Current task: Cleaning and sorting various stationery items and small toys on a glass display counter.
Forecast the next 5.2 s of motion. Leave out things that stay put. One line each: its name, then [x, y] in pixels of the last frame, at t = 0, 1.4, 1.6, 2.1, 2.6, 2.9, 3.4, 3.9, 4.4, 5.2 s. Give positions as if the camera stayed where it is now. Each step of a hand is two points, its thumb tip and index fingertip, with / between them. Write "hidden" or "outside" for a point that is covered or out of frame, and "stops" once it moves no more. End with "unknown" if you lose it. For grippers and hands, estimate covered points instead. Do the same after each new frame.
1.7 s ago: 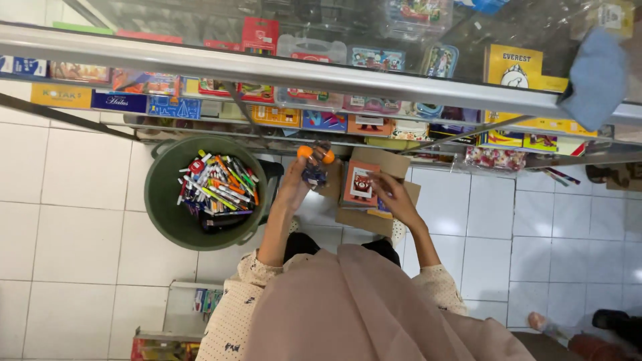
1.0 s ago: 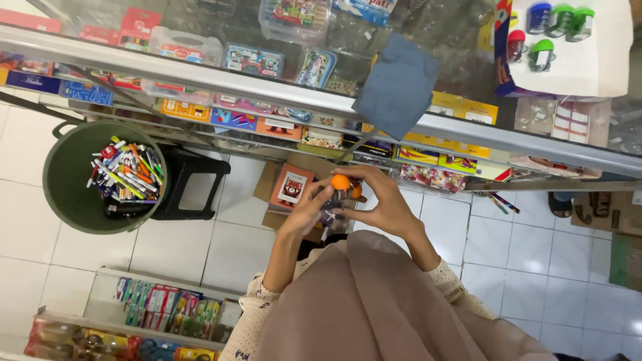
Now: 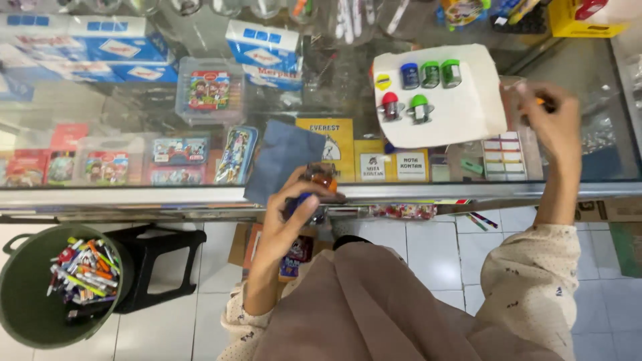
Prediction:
orange airplane-shaped sharpener: [537, 101] [408, 95] [403, 102] stops
orange airplane-shaped sharpener: [321, 178] [326, 64] [322, 59] [320, 68] [323, 66] [323, 68] [323, 67] [325, 69] [331, 70] [331, 72]
blue airplane-shaped sharpener: [301, 206] [313, 108] [309, 104] [311, 112] [317, 109] [316, 109] [318, 107] [320, 108] [325, 109] [328, 112]
blue airplane-shaped sharpener: [313, 214] [325, 114] [322, 109] [307, 124] [312, 122] [310, 123] [312, 122] [313, 122] [317, 122] [320, 126]
green-capped barrel sharpener: [451, 73] [451, 73] [451, 73] [372, 88] hidden hidden hidden hidden [389, 85] [400, 77]
green-capped barrel sharpener: [430, 74] [430, 74] [430, 74] [430, 74] [430, 74] [371, 89] [373, 86] [375, 82] [378, 78] [381, 73]
blue-capped barrel sharpener: [409, 75] [409, 75] [409, 75] [409, 75] [409, 75] [409, 75] [342, 87] [353, 79] [359, 72] [359, 72]
left hand: [317, 200]/[331, 198] [320, 95]/[325, 92] [317, 92]/[322, 90] [319, 100]/[323, 98] [327, 100]/[330, 97] [325, 100]/[328, 97] [327, 100]/[330, 94] [328, 99]/[333, 93] [333, 99]/[336, 94] [337, 102]/[340, 98]
right hand: [518, 97]/[518, 103] [404, 121]/[396, 94] [398, 125]/[398, 100] [390, 97]/[385, 61] [374, 96]/[366, 66] [375, 98]/[365, 75] [352, 104]/[339, 75] [365, 99]/[350, 72] [382, 97]/[374, 69] [406, 90]/[392, 57]

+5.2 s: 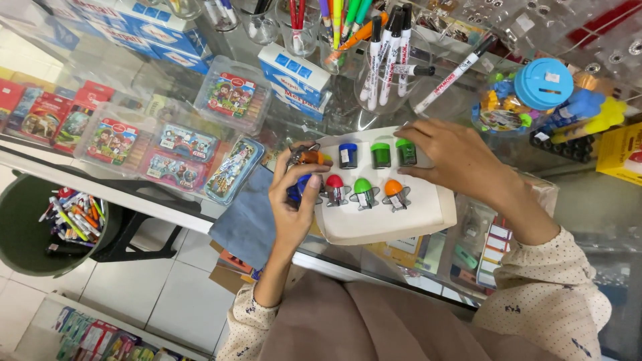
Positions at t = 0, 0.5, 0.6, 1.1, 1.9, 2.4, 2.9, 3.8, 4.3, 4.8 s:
orange airplane-shaped sharpener: [310, 156] [341, 175] [345, 175] [402, 159] [427, 182] [416, 180] stops
blue airplane-shaped sharpener: [304, 186] [320, 196] [326, 198] [323, 199] [324, 182] [337, 201] [346, 227] [331, 227] [354, 218] [320, 178]
blue airplane-shaped sharpener: [295, 195] [310, 199] [315, 201] [331, 212] [333, 205] [324, 213] [295, 177] [362, 218] [395, 225] [356, 195]
left hand: [319, 176]/[325, 170] [331, 191]/[339, 193] [337, 195]/[341, 196] [328, 198]/[338, 199] [305, 193]/[333, 166] [352, 221]/[338, 186] [293, 183]/[294, 156] [363, 232]/[356, 206] [350, 234]/[359, 223] [344, 251]/[340, 228]
right hand: [403, 174]/[400, 135] [384, 181]/[378, 138] [374, 197]/[362, 144] [414, 182]/[396, 150] [433, 178]/[426, 164] [355, 218]/[341, 183] [355, 240]/[348, 216] [389, 238]/[371, 207] [414, 235]/[393, 212] [447, 236]/[440, 213]

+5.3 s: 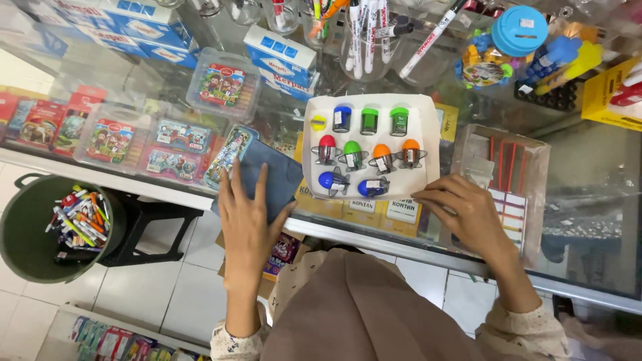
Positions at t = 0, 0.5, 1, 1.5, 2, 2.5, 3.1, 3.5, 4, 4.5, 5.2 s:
white cardboard display tray: [370, 147] [342, 141] [347, 128] stops
blue-grey cleaning cloth: [263, 180] [199, 188] [381, 239] [500, 232] outside [621, 106] [479, 247] [445, 260] [503, 231] [484, 232] [523, 235]
yellow correction pen box: [614, 90] [614, 90] [614, 90] [614, 90] [614, 90] outside [515, 196] [460, 200] [475, 208] [468, 206] [461, 200]
pair of red correction pens: [627, 92] [627, 92] [627, 92] [627, 92] [627, 92] [632, 74] [466, 192] [420, 197] [434, 211] [432, 211] [431, 203]
pair of red correction pens: hidden hidden hidden hidden outside [639, 79] [492, 193] [446, 201] [453, 206] [447, 204] [460, 201]
left hand: [294, 201]/[265, 167] [202, 209]/[189, 197] [367, 267]/[369, 259] [363, 266]/[386, 252] [266, 200]/[257, 187] [269, 214]/[259, 204] [319, 215]/[317, 203] [414, 241]/[413, 205] [433, 226]/[430, 188] [430, 228]/[440, 207] [417, 230]/[439, 207]
right hand: [422, 205]/[418, 195] [384, 204]/[380, 192] [412, 258]/[398, 193] [516, 227]/[501, 192] [635, 133]/outside [592, 114]/[618, 100] [464, 248]/[468, 226] [414, 257]/[423, 233] [460, 224]/[492, 191] [464, 235]/[457, 202] [482, 228]/[488, 204]

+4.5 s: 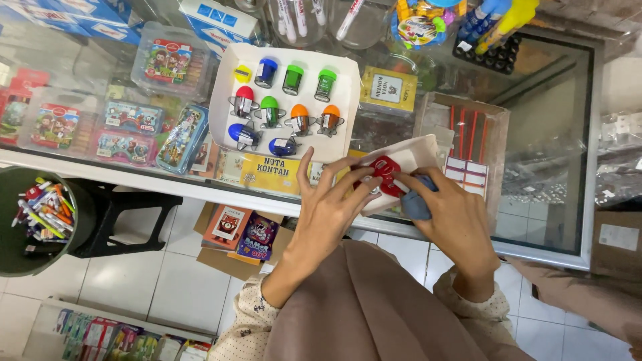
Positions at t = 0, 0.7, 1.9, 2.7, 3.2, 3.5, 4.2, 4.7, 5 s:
white cardboard display tray: [286, 104] [286, 104] [286, 104] [286, 104] [286, 104] [288, 98] [472, 153] [583, 165] [598, 145]
blue-grey cleaning cloth: [417, 201] [453, 201] [241, 164] [223, 172] [275, 183] [353, 174] [494, 241] [524, 231] [530, 199]
yellow correction pen box: [396, 174] [394, 169] [344, 238] [344, 235] [134, 228] [85, 213] [227, 124] [347, 117] [364, 117]
pair of red correction pens: [367, 183] [365, 174] [174, 124] stops
pair of red correction pens: [389, 175] [402, 172] [215, 144] [204, 142] [213, 152] stops
left hand: [370, 200]/[378, 178] [356, 202]/[373, 178] [231, 193]/[204, 173] [312, 291]/[322, 280] [149, 287]/[142, 286] [141, 245]/[130, 250] [241, 177]/[232, 178] [342, 175]/[345, 169] [357, 170]/[360, 161]
right hand: [411, 207]/[402, 174] [427, 199]/[431, 174] [235, 163]/[222, 142] [212, 175]/[199, 148] [253, 179]/[242, 151] [336, 177]/[332, 148] [471, 225]/[493, 228] [515, 211]/[533, 220] [522, 182]/[540, 189]

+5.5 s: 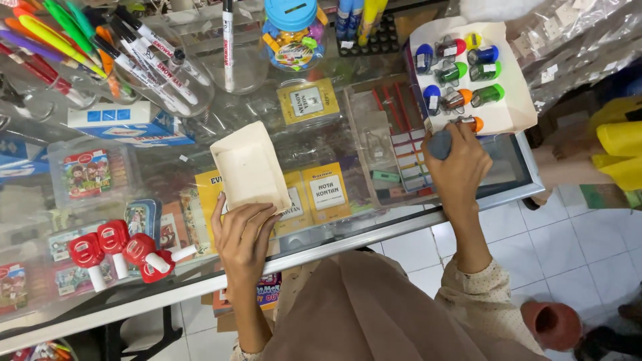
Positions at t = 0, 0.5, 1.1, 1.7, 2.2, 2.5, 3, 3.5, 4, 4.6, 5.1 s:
white cardboard display tray: [469, 77] [461, 53] [454, 34] [457, 39] [452, 40] [455, 40] [435, 60] stops
blue-grey cleaning cloth: [439, 144] [437, 122] [438, 103] [374, 78] [495, 119] [502, 109] [513, 162] [379, 157] [373, 178] [273, 219] [275, 213]
yellow correction pen box: [250, 170] [251, 170] [251, 169] [250, 171] [248, 171] [247, 170] [246, 188] [260, 172] [248, 189] [274, 201] [279, 201]
left hand: [276, 216]/[270, 209] [275, 217]/[270, 209] [276, 218]/[270, 209] [275, 217]/[270, 211] [274, 217]/[267, 212] [273, 217]/[265, 211] [262, 236]/[237, 205] [241, 149]/[227, 134] [213, 208]/[184, 184] [248, 224]/[233, 200] [246, 219]/[236, 194]
right hand: [426, 134]/[444, 135] [422, 115]/[438, 109] [417, 96]/[437, 85] [362, 83]/[391, 42] [469, 120]/[476, 89] [475, 108]/[479, 96] [550, 129]/[524, 127] [368, 164]/[361, 158] [378, 177]/[371, 171] [277, 235]/[258, 223] [276, 229]/[261, 215]

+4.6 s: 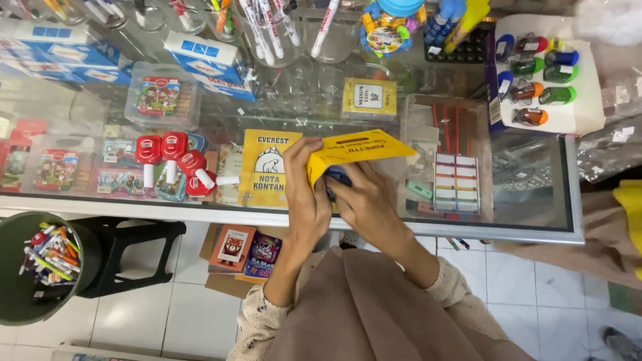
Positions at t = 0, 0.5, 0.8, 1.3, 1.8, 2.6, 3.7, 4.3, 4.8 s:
blue-grey cleaning cloth: [339, 176] [343, 172] [333, 190] [346, 158] [338, 170] [326, 164] [353, 170] hidden hidden
yellow correction pen box: [356, 155] [361, 157] [351, 166] [351, 159] [330, 153] [333, 145] [332, 145] [364, 140] [344, 165]
left hand: [320, 171]/[318, 143] [320, 165]/[321, 139] [303, 159]/[307, 136] [309, 169]/[311, 133] [295, 169]/[290, 135] [301, 165]/[292, 140] [305, 178]/[295, 152] [352, 202]/[354, 187] [296, 165]/[327, 151]
right hand: [337, 193]/[326, 175] [337, 188]/[331, 169] [335, 192]/[336, 183] [339, 174]/[330, 159] [343, 179]/[345, 170] [338, 176]/[327, 161] [353, 147]/[346, 142] [393, 134]/[374, 124] [387, 138]/[368, 155]

